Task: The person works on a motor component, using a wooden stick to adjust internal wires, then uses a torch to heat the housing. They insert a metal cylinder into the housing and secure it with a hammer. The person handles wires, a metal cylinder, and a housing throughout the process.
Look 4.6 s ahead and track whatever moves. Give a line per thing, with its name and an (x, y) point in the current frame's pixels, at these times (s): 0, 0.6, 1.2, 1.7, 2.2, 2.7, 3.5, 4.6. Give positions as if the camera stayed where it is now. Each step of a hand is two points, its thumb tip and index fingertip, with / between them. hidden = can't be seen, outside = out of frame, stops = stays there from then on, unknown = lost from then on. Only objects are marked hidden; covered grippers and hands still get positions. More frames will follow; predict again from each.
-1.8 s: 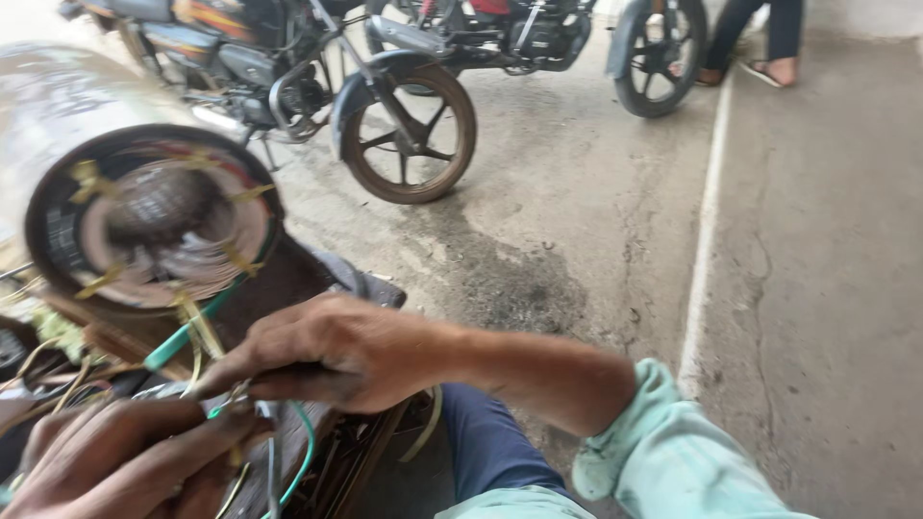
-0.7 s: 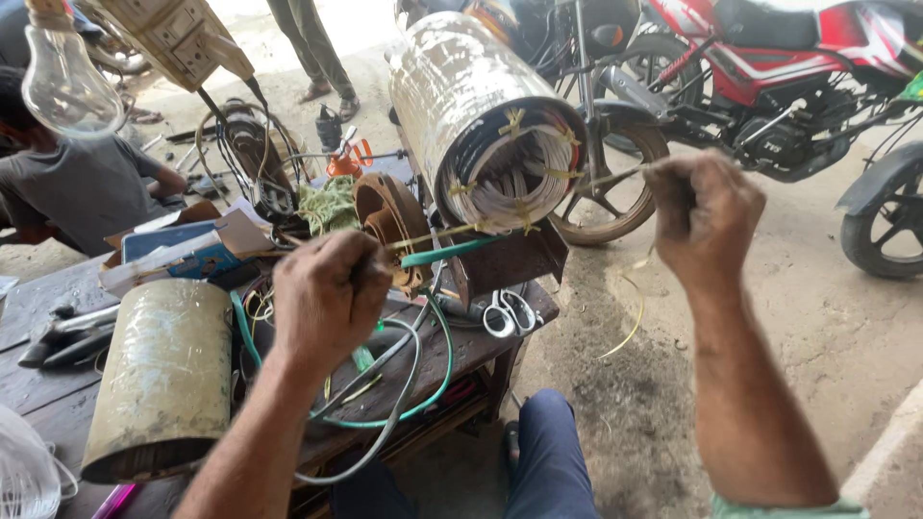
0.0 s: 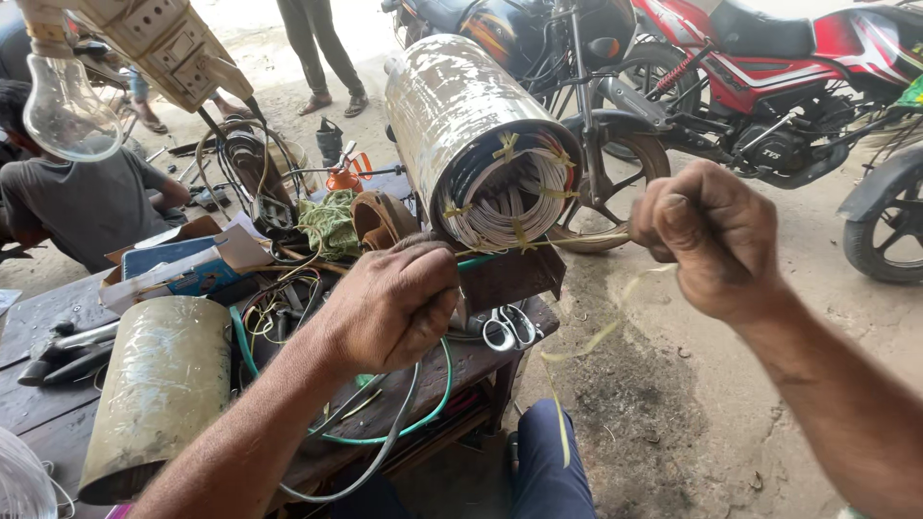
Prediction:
yellow binding string: (577, 241) (472, 338) (464, 281) (465, 279) (463, 282) (440, 290) (279, 350) (343, 295)
large metal scissors: (502, 324) (502, 324) (523, 339) (647, 374) (576, 347) (558, 322) (570, 390) (479, 340)
left hand: (446, 296)/(435, 291) (430, 280)/(437, 286) (460, 297)/(450, 272) (463, 301)/(457, 299) (459, 307)/(447, 295) (440, 305)/(442, 267) (288, 355)/(276, 334) (357, 278)/(354, 290)
right hand: (676, 211)/(673, 225) (544, 349)/(523, 363) (517, 350)/(530, 356) (684, 439)/(629, 411) (669, 404)/(616, 381) (638, 384)/(605, 358) (589, 426)/(593, 425) (496, 325)/(491, 321)

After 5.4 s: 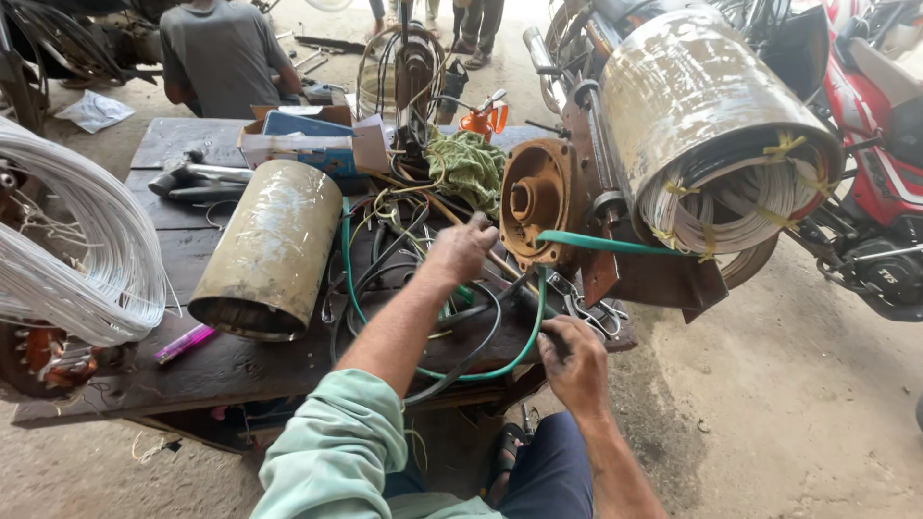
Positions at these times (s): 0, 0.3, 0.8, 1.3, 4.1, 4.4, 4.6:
motor housing with white wire windings: (714, 137) (714, 137) (714, 137) (714, 137) hidden (723, 171) (725, 169)
yellow binding string: (415, 440) (408, 426) (410, 430) (392, 418) hidden (626, 338) (618, 339)
wooden stick: (469, 231) (469, 231) (519, 273) (577, 320) outside outside outside
left hand: (480, 252)/(487, 246) (474, 260)/(484, 240) (490, 262)/(489, 249) (463, 266)/(457, 260) unknown
right hand: (539, 337)/(543, 323) (537, 312)/(547, 297) (536, 309)/(542, 298) (627, 375)/(646, 384) outside/(904, 477) (808, 495)/(756, 450) (834, 483)/(776, 447)

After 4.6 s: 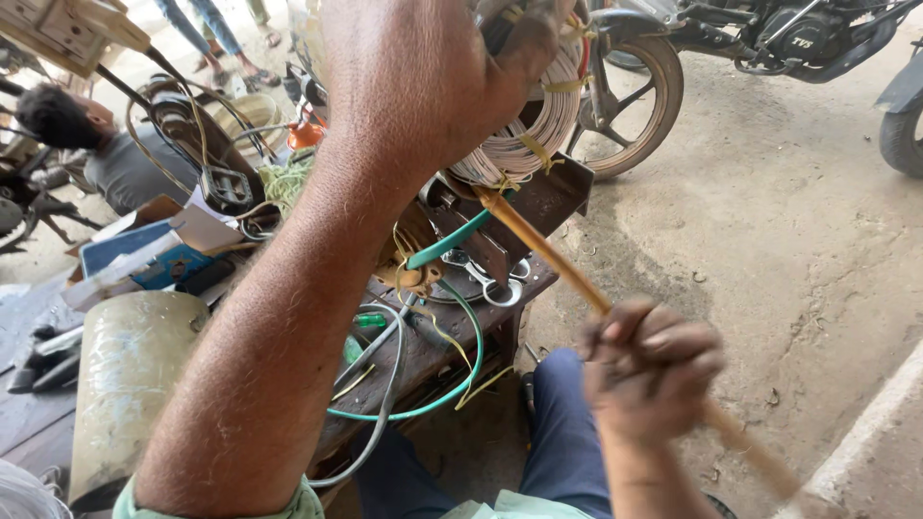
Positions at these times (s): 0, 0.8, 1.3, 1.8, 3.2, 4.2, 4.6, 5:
motor housing with white wire windings: (483, 72) (441, 53) (440, 50) (447, 52) (425, 38) (427, 34) (429, 47) (428, 47)
yellow binding string: (440, 332) (440, 329) (449, 337) (448, 352) (447, 360) (438, 355) stops
wooden stick: (635, 339) (583, 344) (715, 284) (601, 383) (755, 385) (746, 396) (714, 402) (699, 364)
left hand: (545, 33)/outside (555, 31)/outside (551, 24)/outside (561, 17)/outside (506, 6)/outside outside (538, 7)/outside (518, 11)/outside
right hand: (725, 357)/(654, 350) (631, 311)/(570, 298) (849, 368)/(700, 357) (650, 396)/(582, 389) (629, 321)/(614, 330) (749, 344)/(669, 359) (688, 340)/(621, 366) (709, 312)/(629, 344)

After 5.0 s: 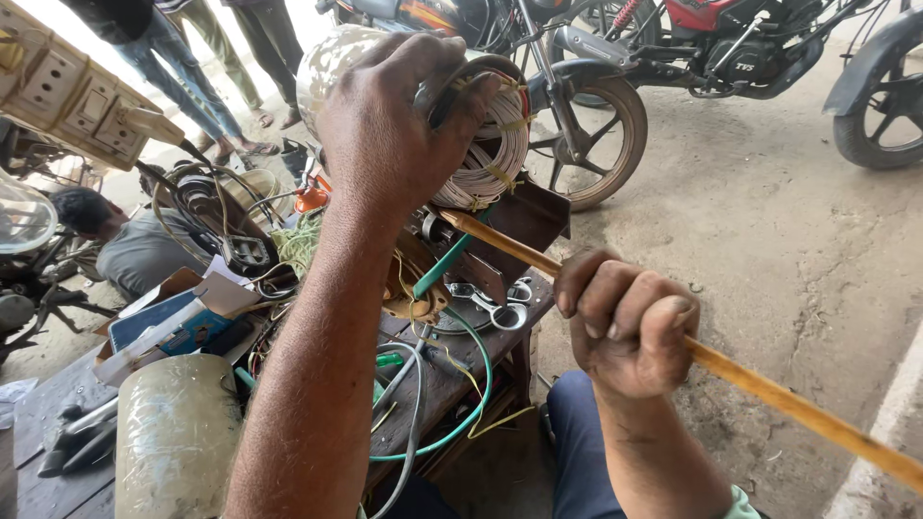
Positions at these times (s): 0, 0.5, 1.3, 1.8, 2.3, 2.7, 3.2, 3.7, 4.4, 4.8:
motor housing with white wire windings: (418, 115) (417, 115) (411, 125) (402, 120) (387, 119) (386, 119) (388, 118) (393, 120) (400, 119) (408, 126)
yellow binding string: (459, 368) (451, 373) (433, 399) (425, 392) (408, 393) (405, 393) (416, 400) (411, 394) (425, 403) (434, 406)
wooden stick: (678, 343) (614, 385) (741, 401) (714, 343) (647, 325) (664, 166) (681, 306) (660, 298) (709, 340) (738, 308)
left hand: (487, 82)/(454, 45) (490, 81)/(457, 47) (432, 144)/(421, 70) (410, 154)/(401, 78) (411, 151)/(400, 77) (411, 157)/(402, 75) (413, 151)/(398, 74) (413, 159)/(403, 84) (414, 148)/(399, 80) (400, 155)/(393, 83)
right hand: (676, 297)/(619, 337) (629, 357)/(574, 361) (850, 473)/(731, 427) (720, 295)/(638, 308) (684, 317)/(610, 311) (724, 131)/(674, 202) (683, 233)/(616, 263) (621, 234)/(599, 270) (664, 247)/(613, 273) (714, 229)/(653, 265)

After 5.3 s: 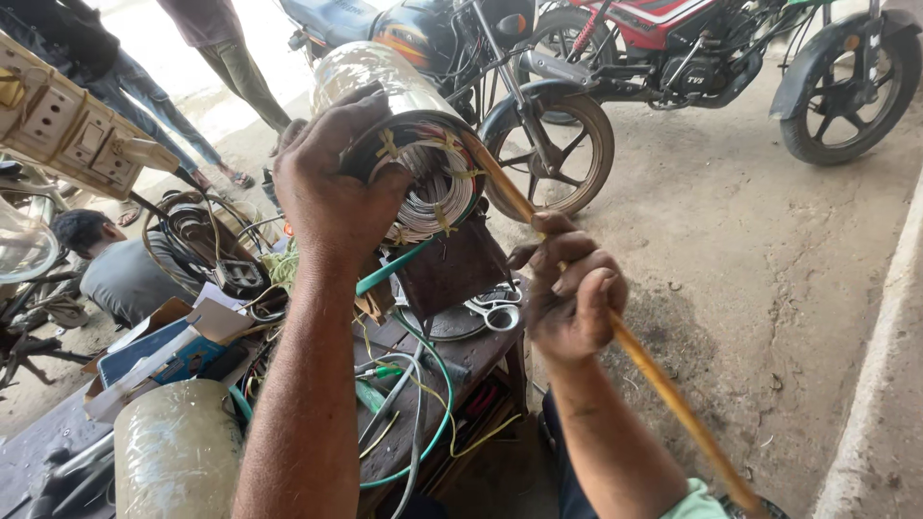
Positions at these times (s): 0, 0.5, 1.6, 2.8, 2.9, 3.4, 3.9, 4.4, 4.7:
yellow binding string: (440, 404) (435, 410) hidden (465, 446) (470, 438) (504, 408) (466, 482) (496, 343) (463, 392)
wooden stick: (609, 320) (742, 300) (371, 355) (337, 349) stops
left hand: (390, 159)/(381, 100) (402, 162)/(369, 95) outside (389, 434)/(406, 416) (353, 430)/(369, 413) (557, 478)/(541, 451) (485, 510)/(472, 485) (365, 324)/(332, 298) (373, 365)/(367, 361)
right hand: (609, 269)/(567, 286) (724, 273)/(683, 321) (365, 367)/(349, 334) (483, 458)/(470, 444) (520, 437)/(518, 438) (538, 419)/(522, 418) (491, 492)/(483, 478) (492, 344)/(490, 345) (494, 409)/(488, 404)

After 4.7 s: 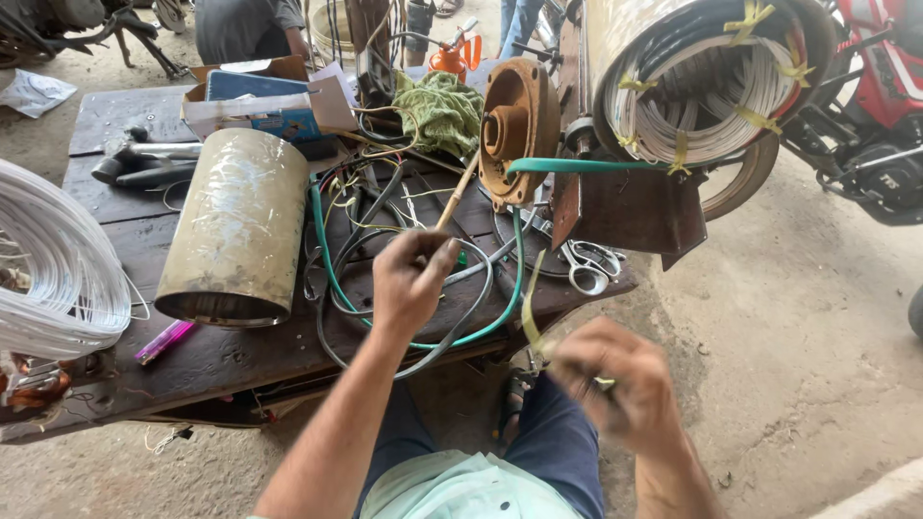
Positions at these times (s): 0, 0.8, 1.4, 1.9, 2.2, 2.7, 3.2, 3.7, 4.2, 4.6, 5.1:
motor housing with white wire windings: (707, 69) (707, 69) (707, 69) (707, 69) (707, 69) (715, 110) (687, 73) (689, 43) (699, 51) (705, 56) (767, 73)
yellow binding string: (537, 332) (571, 372) (607, 379) hidden hidden hidden hidden hidden hidden hidden hidden
rusty motor end cover: (519, 130) (519, 130) (519, 130) (519, 130) (519, 130) (519, 130) (578, 184) (565, 173) (536, 167) (545, 165) (702, 275)
brown metal roller stand: (627, 202) (627, 202) (627, 202) (627, 202) (627, 202) (666, 197) (667, 173) (678, 171) (669, 187) (670, 180) (707, 164)
green flat power cable: (495, 326) (495, 326) (495, 326) (495, 326) (495, 326) (495, 326) (584, 348) (554, 351) (543, 356) (504, 321) (777, 213)
left hand: (458, 249)/(451, 240) (521, 430)/(519, 391) (493, 428)/(489, 390) (472, 272)/(472, 262) (457, 220)/(460, 214) (454, 173)/(450, 165) (519, 181)/(532, 157) (510, 141)/(525, 132) (482, 141)/(498, 130) (485, 163)/(466, 128) (654, 287)/(677, 281)
right hand: (556, 364)/(553, 357) (594, 395)/(583, 382) (559, 384)/(565, 355) outside (743, 327)/(776, 291) (749, 199)/(749, 177) (781, 164)/(757, 163) (772, 165)/(745, 167) (752, 193)/(732, 213) (766, 191)/(748, 193) (671, 283)/(789, 244)

